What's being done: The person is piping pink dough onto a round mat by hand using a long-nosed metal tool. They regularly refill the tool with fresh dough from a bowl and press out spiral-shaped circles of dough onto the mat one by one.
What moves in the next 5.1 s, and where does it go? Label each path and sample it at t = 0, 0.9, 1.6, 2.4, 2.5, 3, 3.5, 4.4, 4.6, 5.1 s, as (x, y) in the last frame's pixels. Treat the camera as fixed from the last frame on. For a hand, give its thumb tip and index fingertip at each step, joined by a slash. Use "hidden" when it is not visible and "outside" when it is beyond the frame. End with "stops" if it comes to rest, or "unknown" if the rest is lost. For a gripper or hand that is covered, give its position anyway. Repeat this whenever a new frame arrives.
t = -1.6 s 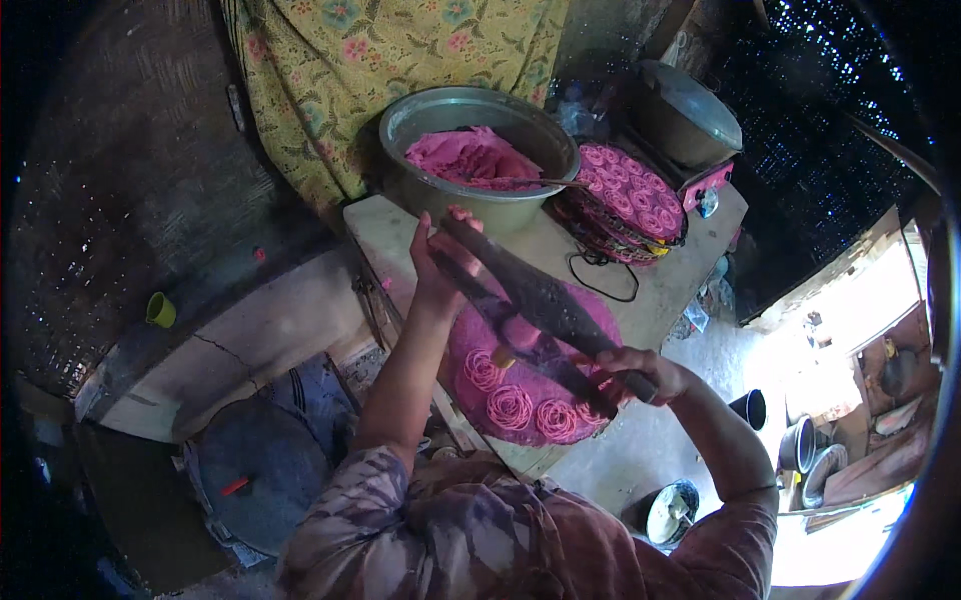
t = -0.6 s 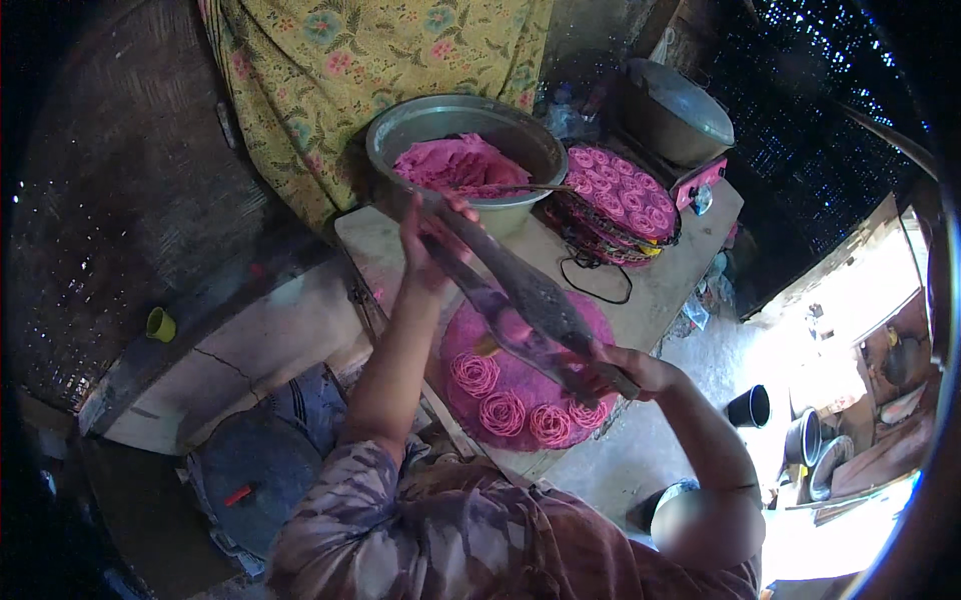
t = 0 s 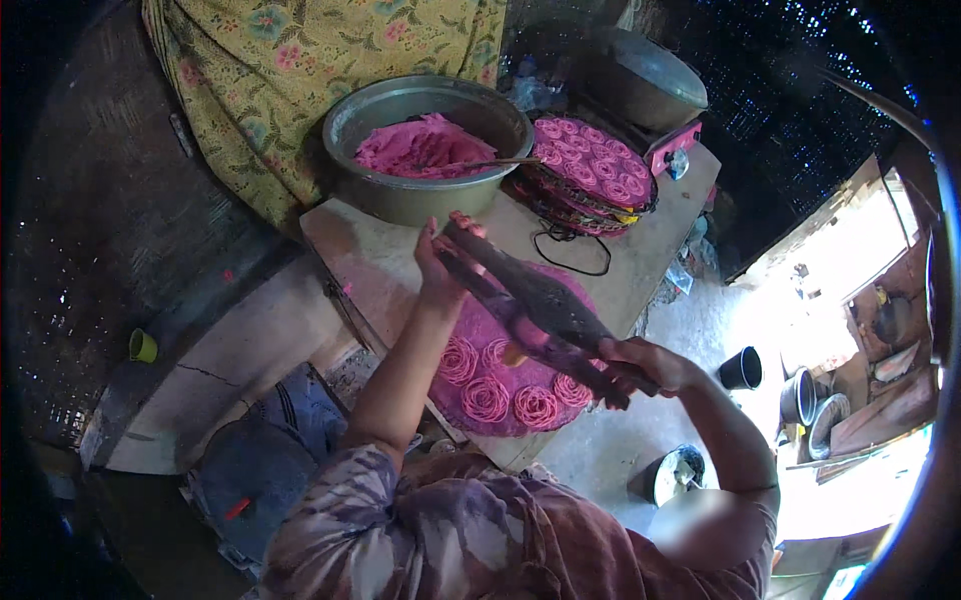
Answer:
dough press base with brass barrel: (522, 339) (509, 315) (572, 324) (568, 330) (576, 320) (592, 285) (596, 277) (562, 298) (553, 285) (551, 279)
dough press plunger with dark wooden handle: (551, 304) (526, 292) (594, 302) (587, 311) (595, 303) (606, 270) (610, 264) (580, 279) (568, 269) (564, 265)
left hand: (427, 217)/(452, 215) (426, 204)/(444, 209) (502, 205)/(518, 209) (505, 220)/(522, 227) (521, 208)/(535, 215) (529, 185)/(545, 193) (542, 172)/(553, 180) (492, 194)/(510, 194) (475, 187)/(492, 192) (463, 184)/(477, 189)
right hand: (605, 340)/(602, 385) (576, 334)/(572, 365) (645, 331)/(630, 379) (628, 341)/(623, 375) (641, 334)/(626, 370) (648, 295)/(639, 337) (654, 290)/(645, 332) (622, 295)/(620, 340) (614, 286)/(610, 329) (611, 282)/(614, 322)

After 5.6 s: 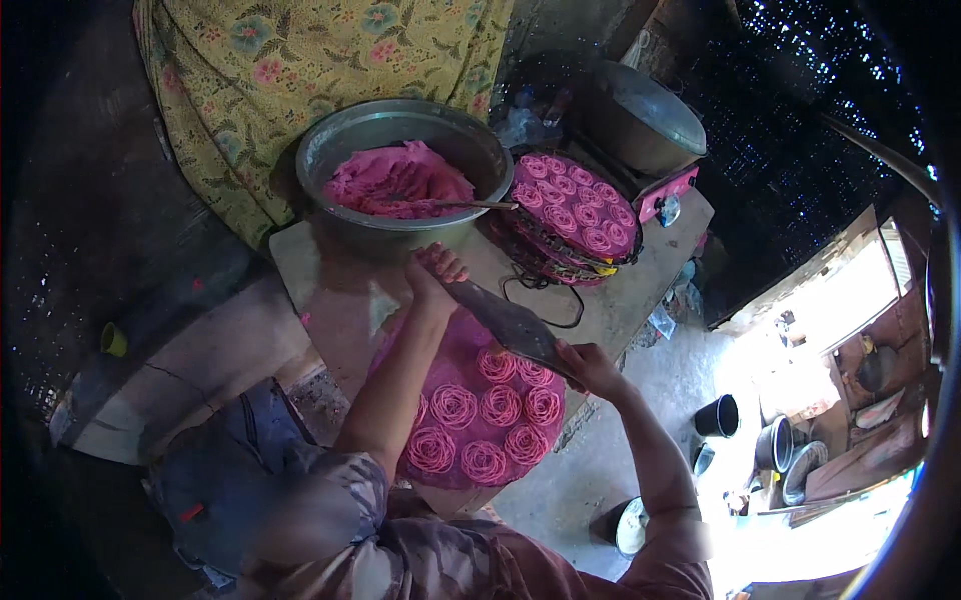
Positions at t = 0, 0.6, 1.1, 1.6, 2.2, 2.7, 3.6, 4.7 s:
dough press base with brass barrel: (503, 337) (420, 426) (453, 401) (256, 282) (230, 237) (240, 248) (273, 238) (328, 277)
dough press plunger with dark wooden handle: (515, 324) (430, 401) (390, 430) (503, 163) (267, 258) (274, 258) hidden hidden
long flat dough spatula: (471, 204) (471, 204) (471, 204) (455, 196) (437, 186) (436, 205) (430, 152) (386, 407)
left hand: (421, 244)/(433, 253) (474, 449)/(480, 409) (459, 430)/(469, 405) (301, 265)/(300, 221) (276, 237)/(238, 211) (286, 230)/(252, 204) (293, 243)/(276, 229) (354, 288)/(332, 272)
right hand: (560, 340)/(567, 377) (508, 389)/(518, 389) (374, 453)/(289, 399) (653, 116)/(662, 120) (474, 183)/(477, 178) (474, 206)/(477, 201) (526, 148)/(517, 154) (501, 394)/(464, 350)

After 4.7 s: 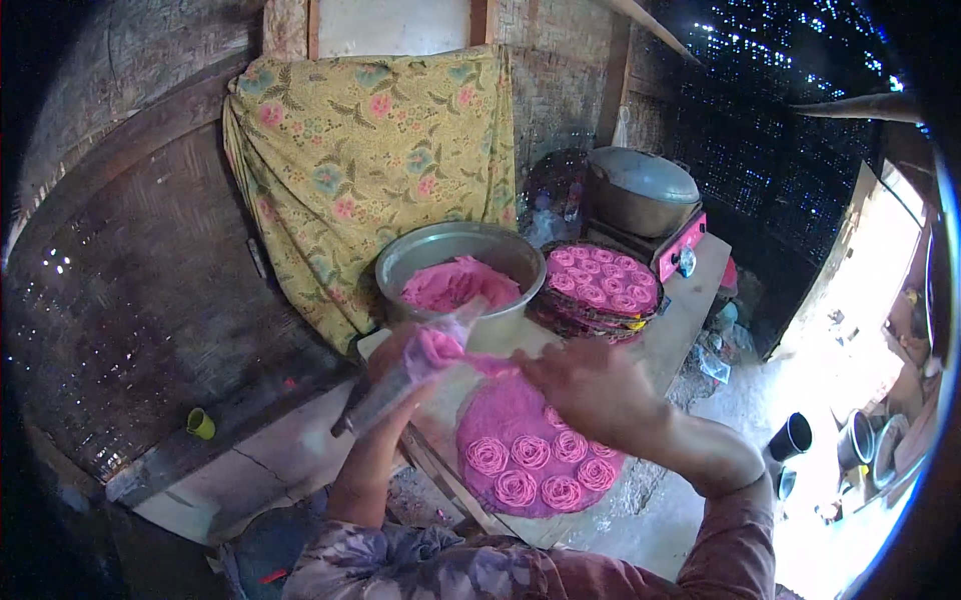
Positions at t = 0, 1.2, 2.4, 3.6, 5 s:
dough press base with brass barrel: (425, 352) (305, 373) (526, 468) (378, 425) (770, 437)
dough press plunger with dark wooden handle: hidden (333, 419) (570, 422) (367, 382) (814, 462)
round pink mesh mat: (541, 441) (541, 441) (541, 441) (536, 447) (562, 436)
long flat dough spatula: (493, 364) (491, 292) (517, 297) stops
left hand: (445, 359)/(428, 348) (328, 372)/(297, 356) (545, 526)/(562, 493) (394, 431)/(390, 432) (500, 381)/(494, 381)
right hand: (555, 385)/(528, 361) (507, 290)/(507, 288) (578, 482)/(598, 413) (624, 463)/(621, 466) (753, 542)/(731, 474)

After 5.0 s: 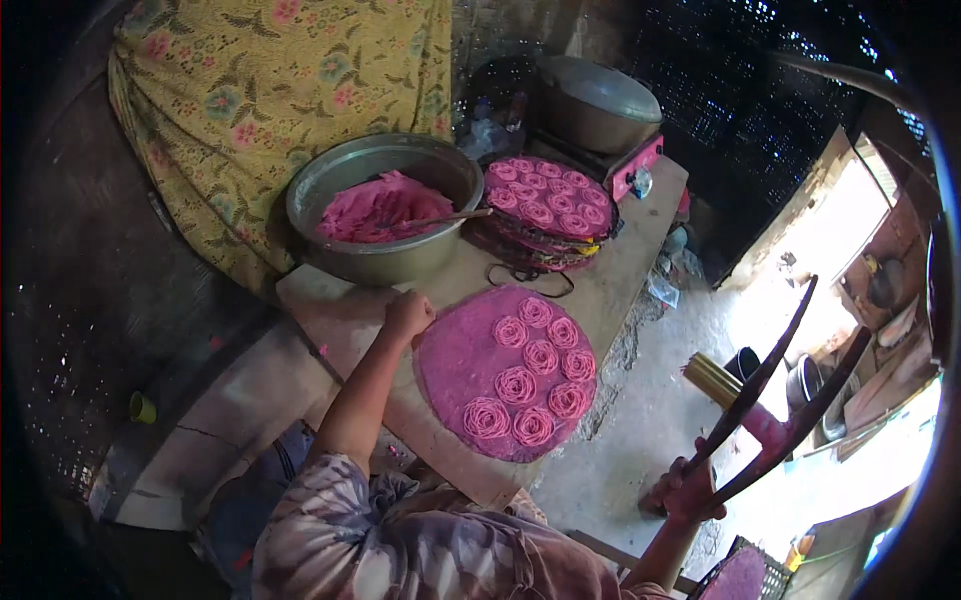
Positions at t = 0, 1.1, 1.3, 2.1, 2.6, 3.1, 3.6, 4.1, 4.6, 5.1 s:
dough press base with brass barrel: (745, 402) (501, 432) (449, 465) (402, 355) (401, 357) (401, 345) (415, 394) (410, 400) (417, 393) (482, 395)
dough press plunger with dark wooden handle: (791, 438) (604, 408) (534, 398) (412, 316) (414, 320) (415, 310) (428, 361) (424, 371) (427, 371) (493, 369)
round pink mesh mat: (506, 372) (479, 403) stops
left hand: (432, 313)/(427, 313) (341, 365)/(408, 256) (269, 222)/(433, 164) (298, 261)/(317, 256) (297, 261)/(316, 262) (302, 235)/(325, 243) (317, 291)/(335, 292) (306, 290)/(322, 296) (317, 293)/(336, 299) (387, 292)/(406, 300)
right hand: (724, 516)/(700, 437) (619, 495)/(513, 471) (603, 455)/(486, 469) (476, 348)/(466, 364) (479, 353)/(478, 377) (481, 346)/(478, 372) (487, 388)/(497, 426) (487, 401)/(501, 432) (488, 395)/(493, 420) (549, 392)/(557, 433)

